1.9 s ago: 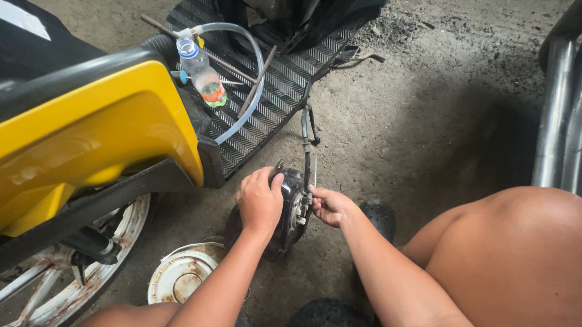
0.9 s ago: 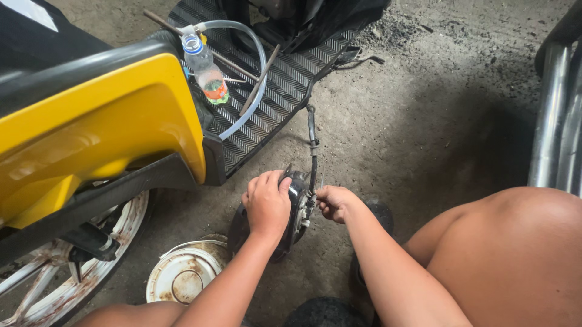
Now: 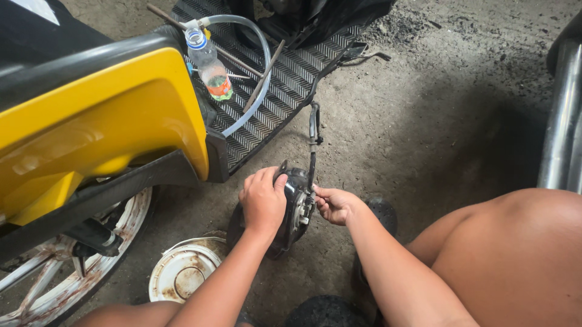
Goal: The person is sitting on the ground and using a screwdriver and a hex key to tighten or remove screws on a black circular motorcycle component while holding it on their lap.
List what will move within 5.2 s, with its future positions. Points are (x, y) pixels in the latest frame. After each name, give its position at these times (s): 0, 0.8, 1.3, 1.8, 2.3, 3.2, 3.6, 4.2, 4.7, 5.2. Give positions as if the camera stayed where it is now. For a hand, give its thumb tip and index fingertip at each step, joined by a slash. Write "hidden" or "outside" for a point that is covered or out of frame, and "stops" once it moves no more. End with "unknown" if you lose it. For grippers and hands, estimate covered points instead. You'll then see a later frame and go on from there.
silver L-shaped hex key: (316, 174) (316, 178) (319, 177) (322, 176) (324, 176) (325, 167) (328, 167) (323, 164) (316, 160) (317, 160)
left hand: (284, 177)/(276, 168) (278, 173)/(269, 166) (274, 173)/(265, 167) (276, 172)/(267, 166) (276, 173)/(267, 166) (283, 178)/(281, 171) (291, 173)/(287, 170) (290, 174)/(286, 170) (287, 168)/(282, 166) (292, 168)/(285, 167)
right hand: (314, 186)/(316, 193) (315, 184)/(316, 191) (311, 185)/(313, 191) (312, 187)/(316, 192) (313, 188)/(319, 193) (318, 188)/(322, 191) (316, 185)/(320, 189) (316, 184)/(317, 187) (315, 175)/(310, 165) (325, 133)/(319, 145)

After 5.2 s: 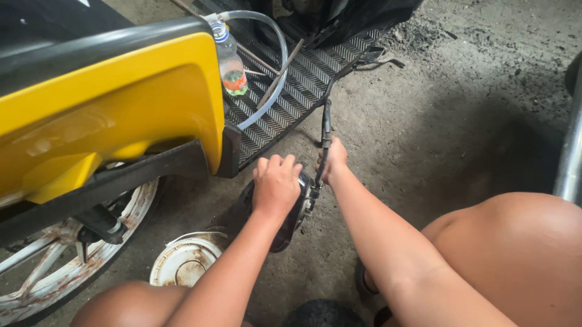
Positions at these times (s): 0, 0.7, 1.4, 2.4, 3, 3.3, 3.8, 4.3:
silver L-shaped hex key: (323, 162) (324, 162) (326, 162) hidden hidden hidden hidden (348, 169)
left hand: (300, 167)/(293, 166) (296, 159)/(288, 159) (296, 166)/(289, 158) (293, 164)/(286, 156) stops
right hand: (332, 136)/(326, 147) (326, 128)/(313, 139) (322, 177)/(322, 177) (324, 199)/(321, 194) (308, 211)/(312, 209) (311, 197)/(315, 196) (311, 194)/(314, 190) (359, 163)/(357, 164)

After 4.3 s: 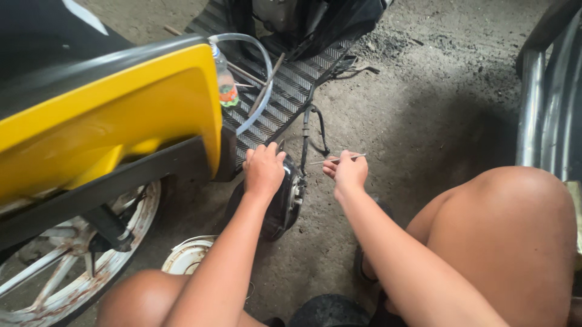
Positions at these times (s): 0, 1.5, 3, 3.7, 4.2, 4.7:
silver L-shaped hex key: (337, 159) (329, 185) (335, 178) (331, 177) stops
right hand: (346, 152)/(344, 154) (324, 182)/(322, 184) (325, 173)/(324, 175) stops

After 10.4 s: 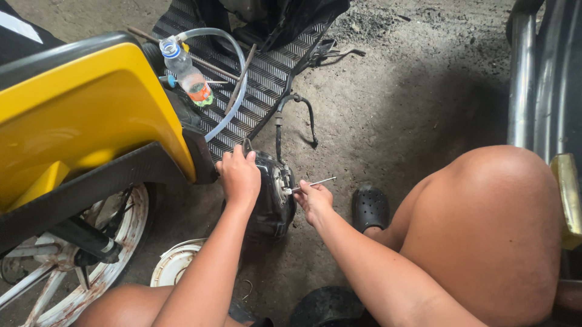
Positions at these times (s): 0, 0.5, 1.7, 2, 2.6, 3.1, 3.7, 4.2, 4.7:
silver L-shaped hex key: (314, 183) (314, 185) (321, 184) (323, 184) (324, 181) (327, 184) (328, 183) (306, 146) (281, 103)
small metal screw: hidden hidden hidden hidden hidden hidden hidden (292, 136) (267, 125)
right hand: (303, 182)/(305, 184) (302, 185)/(303, 185) (295, 195)/(298, 190) (297, 192)/(300, 189) (299, 188)/(299, 187) (295, 192)/(297, 188) (294, 194)/(294, 189) (291, 138)/(293, 135) (242, 119)/(237, 120)

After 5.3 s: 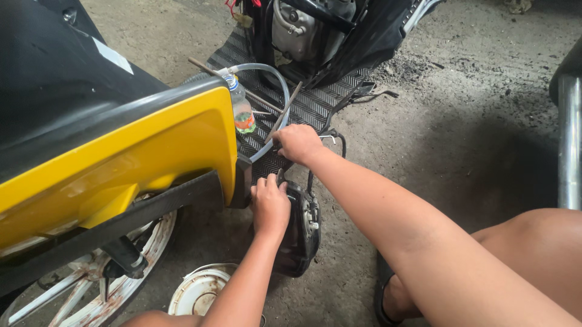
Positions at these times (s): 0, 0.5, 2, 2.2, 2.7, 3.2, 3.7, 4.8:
silver L-shaped hex key: (320, 137) hidden hidden hidden hidden hidden hidden (348, 201)
left hand: (285, 184)/(276, 180) (284, 185)/(275, 182) (283, 186)/(273, 181) (285, 188)/(276, 184) (288, 195)/(279, 190) (289, 195)/(279, 191) (292, 196)/(283, 191) (288, 195)/(279, 188)
right hand: (281, 155)/(277, 145) (341, 135)/(342, 120) (320, 213)/(313, 203) (318, 209)/(311, 200) (319, 208)/(310, 202) (322, 209)/(315, 205) (321, 210)/(318, 211) (322, 209)/(317, 205)

